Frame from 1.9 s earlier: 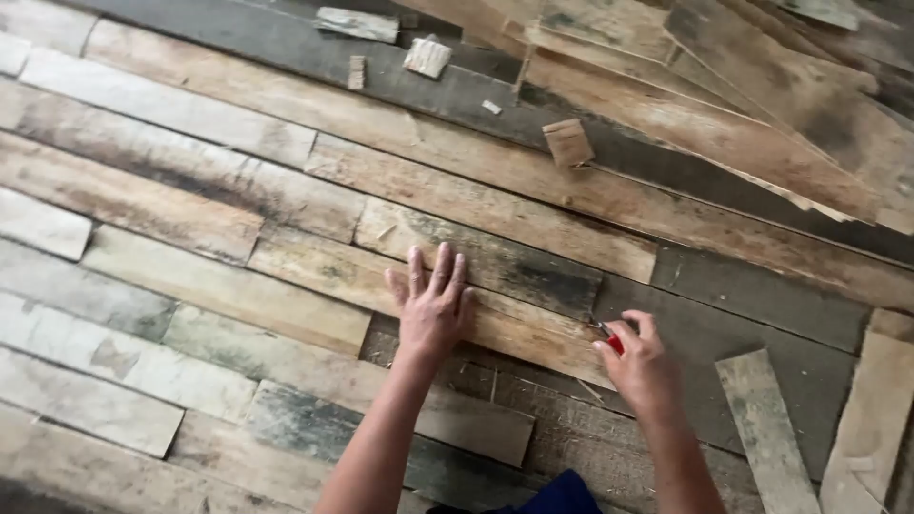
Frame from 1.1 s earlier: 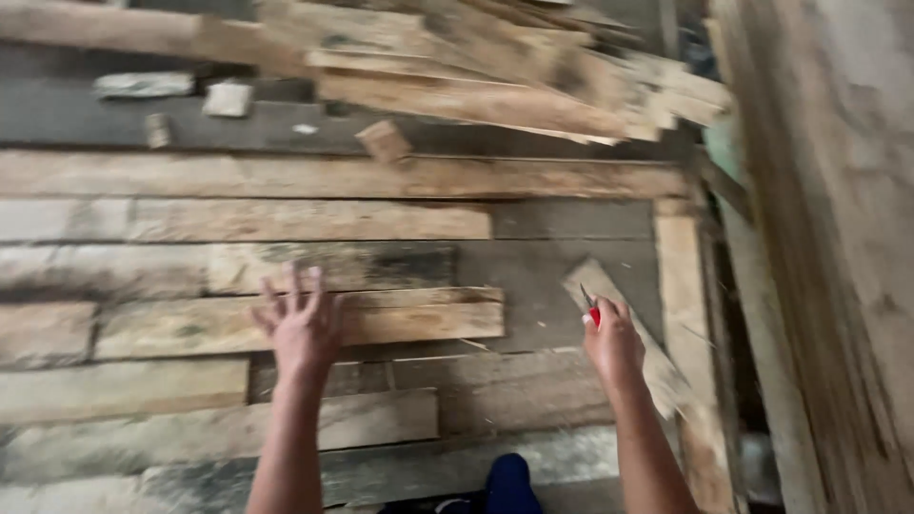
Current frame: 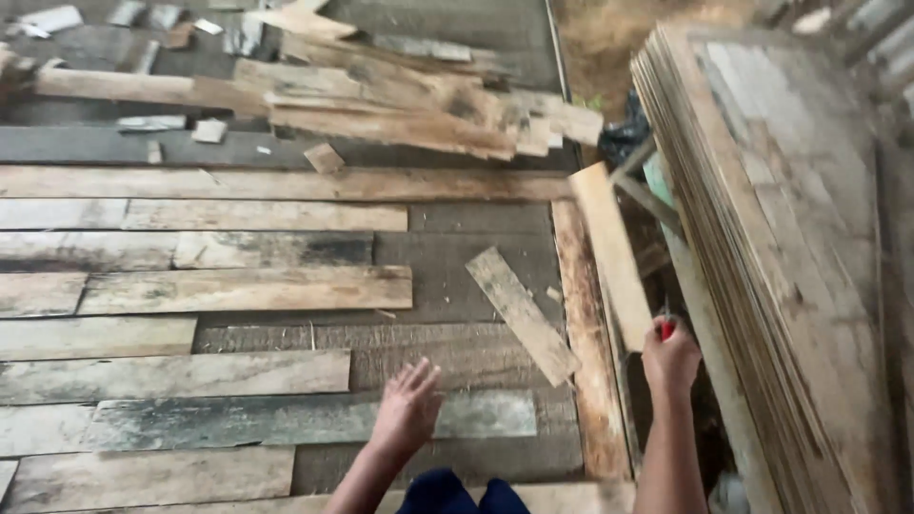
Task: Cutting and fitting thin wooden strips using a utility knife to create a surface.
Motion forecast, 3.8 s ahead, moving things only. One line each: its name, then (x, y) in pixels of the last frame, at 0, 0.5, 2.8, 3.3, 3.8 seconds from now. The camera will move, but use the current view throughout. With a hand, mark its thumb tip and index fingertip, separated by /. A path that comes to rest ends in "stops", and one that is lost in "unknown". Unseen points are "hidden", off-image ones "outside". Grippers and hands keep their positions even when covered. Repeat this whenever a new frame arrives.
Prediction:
red utility knife: (665, 328) (540, 254) (492, 53) (491, 50) (462, 7)
pale cream wood strip: (613, 257) (464, 234) hidden hidden hidden
tan wood strip with grey speckled end: (407, 89) (407, 89) (359, 30) (370, 40) outside
left hand: (436, 396)/(437, 368) (458, 305)/(458, 281) unknown
right hand: (651, 326)/(656, 325) (531, 257)/(528, 253) (457, 66)/(465, 53) (460, 65)/(467, 49) (453, 11)/(456, 2)

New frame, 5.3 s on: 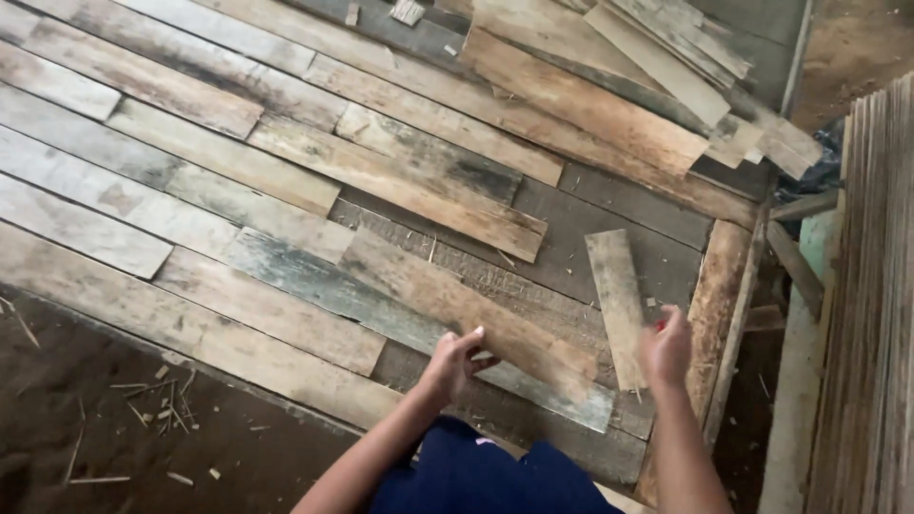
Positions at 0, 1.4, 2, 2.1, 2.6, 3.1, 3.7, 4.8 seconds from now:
red utility knife: (660, 327) (572, 308) (573, 300) (588, 308) (579, 311) (565, 318) (567, 303) (479, 319)
tan wood strip with grey speckled end: (468, 311) (451, 251) (456, 252) (456, 251) (457, 251) (454, 250) (453, 250) (453, 258)
left hand: (483, 327)/(482, 336) (342, 234)/(352, 191) (354, 218)/(350, 193) stops
right hand: (653, 332)/(660, 310) (541, 315)/(549, 271) (553, 309)/(570, 279) (561, 310)/(582, 295) (552, 312)/(567, 308) (551, 314)/(564, 308) (552, 301)/(561, 279) (471, 317)/(485, 317)

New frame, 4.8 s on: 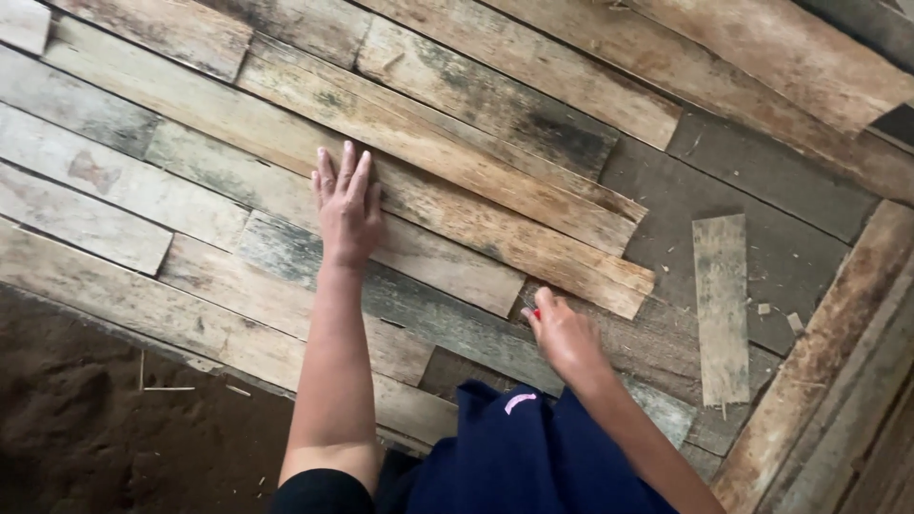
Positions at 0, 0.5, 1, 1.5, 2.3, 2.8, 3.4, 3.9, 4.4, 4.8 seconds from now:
red utility knife: (536, 314) (668, 312) (648, 311) (638, 308) (723, 353) (663, 293) (652, 239) (695, 417) (645, 454) (640, 460)
short grey wood strip: (721, 308) (721, 308) (721, 308) (721, 308) (712, 308) (699, 333) stops
tan wood strip with grey speckled end: (507, 236) (512, 239) (497, 242) (481, 232) (484, 226) (476, 243) (469, 249) (459, 221) stops
left hand: (381, 189)/(371, 152) (384, 188)/(372, 154) (376, 191)/(367, 152) (552, 271)/(560, 232) (551, 281)/(565, 233) (558, 262)/(568, 208) (565, 253)/(564, 200) (565, 312)/(578, 268) (514, 436)/(514, 393) (507, 446)/(506, 400)
right hand: (526, 313)/(542, 311) (628, 310)/(667, 302) (617, 305)/(656, 287) (613, 303)/(639, 279) (692, 352)/(738, 333) (647, 289)/(666, 261) (639, 236)/(646, 209) (669, 419)/(692, 392) (610, 460)/(641, 412) (603, 466)/(633, 421)

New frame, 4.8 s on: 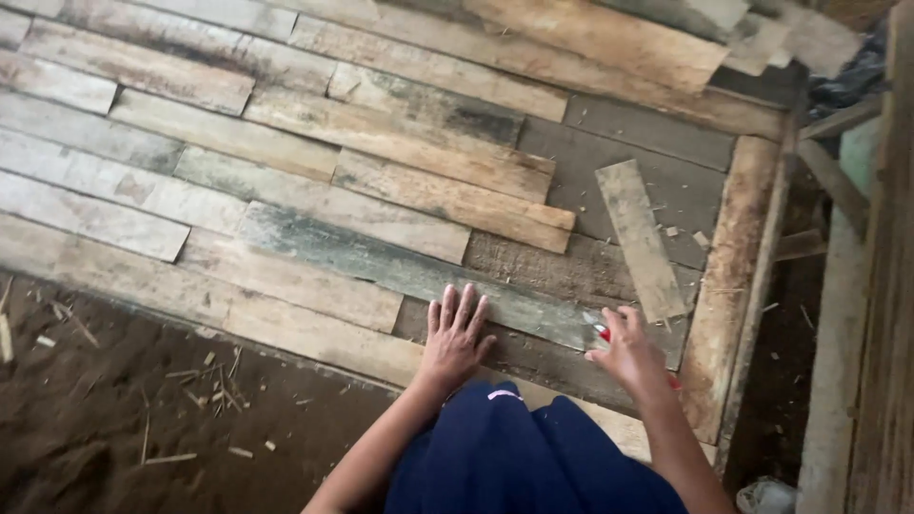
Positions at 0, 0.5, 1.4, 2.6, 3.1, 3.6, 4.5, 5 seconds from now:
red utility knife: (621, 344) (629, 293) (637, 278) outside outside outside (728, 229) (791, 245)
short grey wood strip: (640, 241) (614, 236) (561, 265) (634, 153) (634, 153) (634, 153) (634, 153) (633, 189)
reddish-brown wood strip with notched end: hidden hidden hidden outside outside outside (692, 141) (779, 157)
left hand: (496, 341)/(486, 300) (472, 308)/(473, 272) (507, 252)/(510, 257) (609, 23)/(614, 4) outside outside (549, 163)/(572, 123) (586, 165)/(636, 146)
right hand: (591, 358)/(607, 312) (607, 298)/(646, 275) (617, 289)/(617, 260) outside outside outside (747, 200)/(743, 205) (839, 218)/(841, 223)

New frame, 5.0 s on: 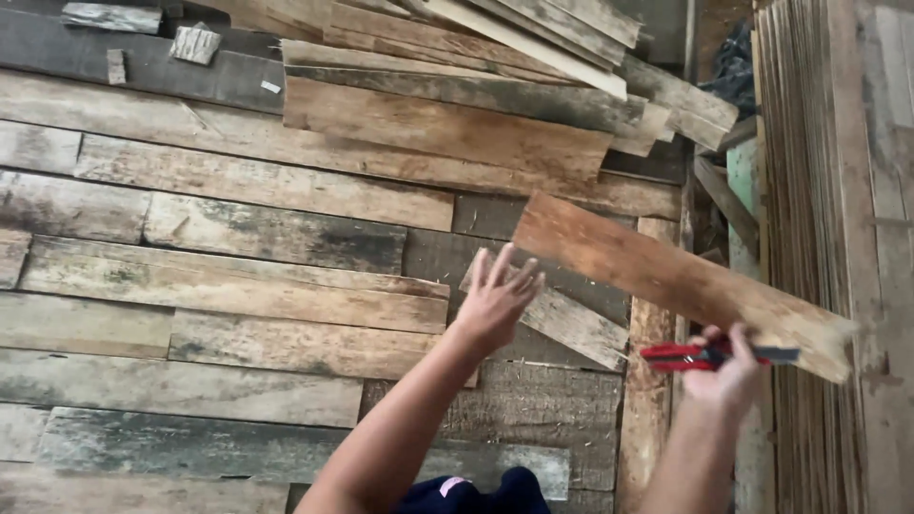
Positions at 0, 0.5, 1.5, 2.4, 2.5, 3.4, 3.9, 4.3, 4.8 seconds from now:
red utility knife: (710, 356) (759, 410) (610, 342) (623, 355) (636, 358) (656, 439) (676, 417) (657, 384) (657, 382)
short grey wood strip: (550, 310) (514, 242) (520, 107) stops
reddish-brown wood strip with notched end: (683, 284) (725, 328) (564, 281) (549, 272) (554, 273) (565, 280) (535, 330) (537, 338) (527, 336)
left hand: (498, 301)/(543, 274) (531, 246)/(549, 246) (419, 294)/(409, 255) (429, 296)/(432, 263) (434, 294)/(438, 261) (533, 343)/(538, 310) (615, 369)/(610, 331) (628, 377)/(625, 334) (617, 398)/(622, 331)
right hand: (745, 329)/(748, 331) (797, 384)/(801, 382) (619, 306)/(625, 311) (618, 311)/(610, 322) (629, 318)/(633, 325) (639, 395)/(640, 385) (668, 391)/(667, 386) (646, 356)/(654, 365) (646, 351)/(653, 359)

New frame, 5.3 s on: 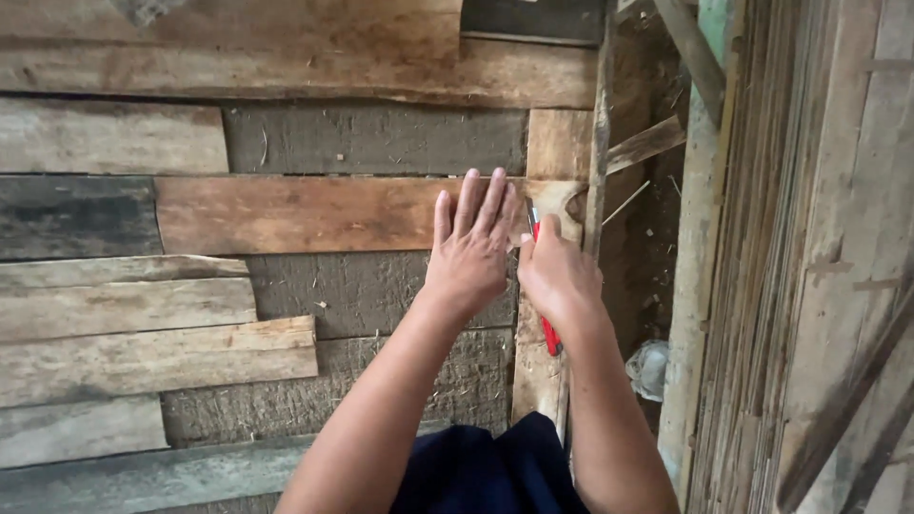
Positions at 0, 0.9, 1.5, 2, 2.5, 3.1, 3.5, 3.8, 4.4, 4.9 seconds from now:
red utility knife: (541, 271) (536, 320) (534, 256) (541, 261) (539, 292) (523, 344) (532, 264) (534, 263) (545, 302) (538, 304)
right hand: (529, 239)/(544, 241) (529, 292)/(539, 284) (526, 220)/(539, 216) (525, 217)/(540, 215) (523, 249)/(537, 250) (514, 300)/(537, 268) (522, 222)/(537, 220) (521, 222)/(537, 222) (529, 249)/(536, 251) (536, 260)/(544, 261)

